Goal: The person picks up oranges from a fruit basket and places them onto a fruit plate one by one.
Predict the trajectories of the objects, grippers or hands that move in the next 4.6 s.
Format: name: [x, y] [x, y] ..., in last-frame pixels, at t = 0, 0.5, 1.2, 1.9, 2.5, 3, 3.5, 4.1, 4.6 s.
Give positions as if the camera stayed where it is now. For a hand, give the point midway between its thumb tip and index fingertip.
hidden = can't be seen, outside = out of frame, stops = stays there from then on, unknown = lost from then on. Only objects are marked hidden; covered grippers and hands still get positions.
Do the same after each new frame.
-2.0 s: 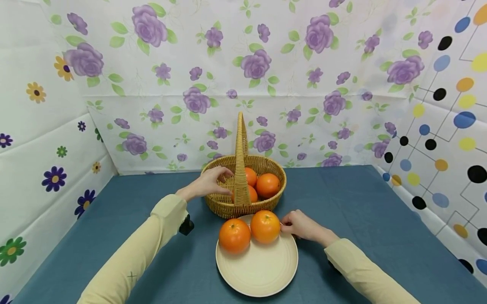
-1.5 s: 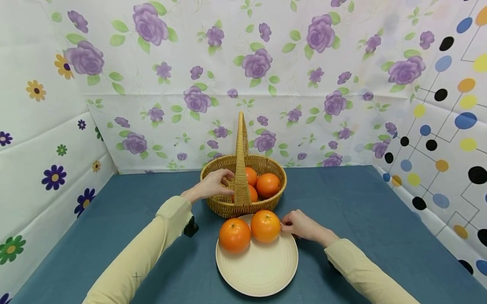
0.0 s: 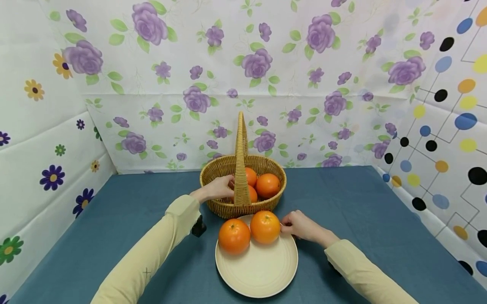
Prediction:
orange: [245, 196] [245, 196] [242, 194] [234, 188] [225, 183] [219, 179] [214, 180] [210, 183] [209, 187]
left hand: [237, 189] [242, 187] [239, 187] [231, 182] [223, 176] [217, 173] [210, 172] [207, 176] [206, 179]

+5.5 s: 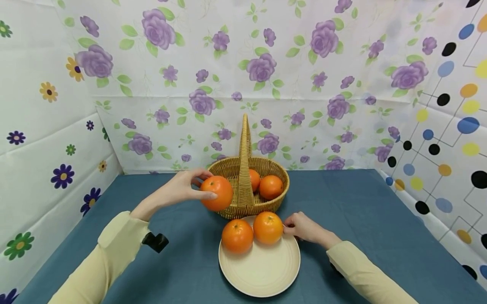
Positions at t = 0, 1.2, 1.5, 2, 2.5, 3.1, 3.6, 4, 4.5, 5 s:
orange: [217, 193] [234, 216] [237, 222] [243, 233] [248, 243] [252, 254] [253, 266] [254, 270] stops
left hand: [213, 186] [231, 208] [234, 213] [240, 224] [245, 233] [249, 243] [251, 254] [252, 259] stops

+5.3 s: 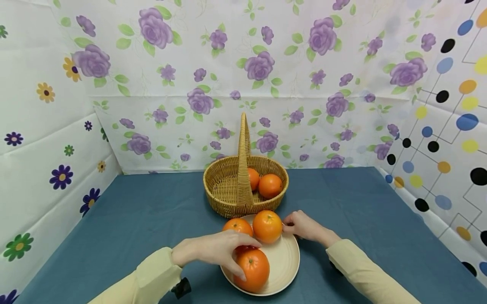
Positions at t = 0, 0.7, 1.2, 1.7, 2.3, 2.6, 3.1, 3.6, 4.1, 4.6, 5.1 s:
left hand: [251, 259] [250, 243] [243, 222] [226, 211] [214, 226] [215, 237] [217, 247] stops
right hand: [280, 229] [280, 229] [280, 229] [280, 229] [280, 229] [280, 229] [279, 229] [280, 229] [279, 228] [283, 226] [288, 206]

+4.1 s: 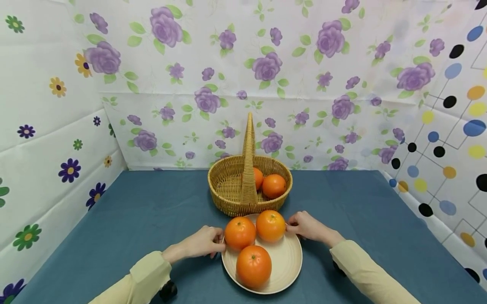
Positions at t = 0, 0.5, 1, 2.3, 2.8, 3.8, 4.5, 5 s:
right hand: [282, 228] [286, 226] [292, 207] [278, 179] [272, 176] [266, 178] [265, 180] [264, 183]

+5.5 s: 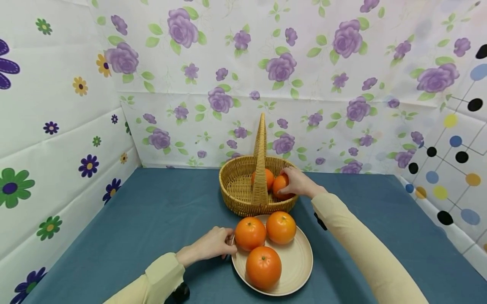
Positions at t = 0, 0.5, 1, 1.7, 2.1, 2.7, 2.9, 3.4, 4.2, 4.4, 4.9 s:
orange: [285, 187] [285, 182] [286, 179] [287, 179] [290, 182] [294, 187] [295, 190] [295, 199] [296, 215] [296, 220] [298, 233]
right hand: [275, 183] [275, 178] [277, 176] [279, 176] [281, 178] [286, 186] [286, 189] [285, 198] [287, 214] [287, 220] [287, 232]

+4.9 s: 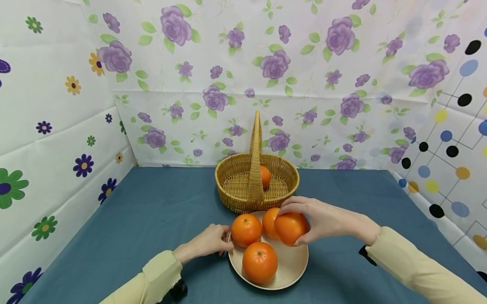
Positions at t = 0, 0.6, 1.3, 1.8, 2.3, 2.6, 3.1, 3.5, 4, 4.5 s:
orange: [292, 228] [293, 238] [292, 249] stops
right hand: [282, 228] [283, 238] [282, 251] [280, 254] [278, 254] [276, 254] [274, 253] [272, 244] [274, 229] [276, 210]

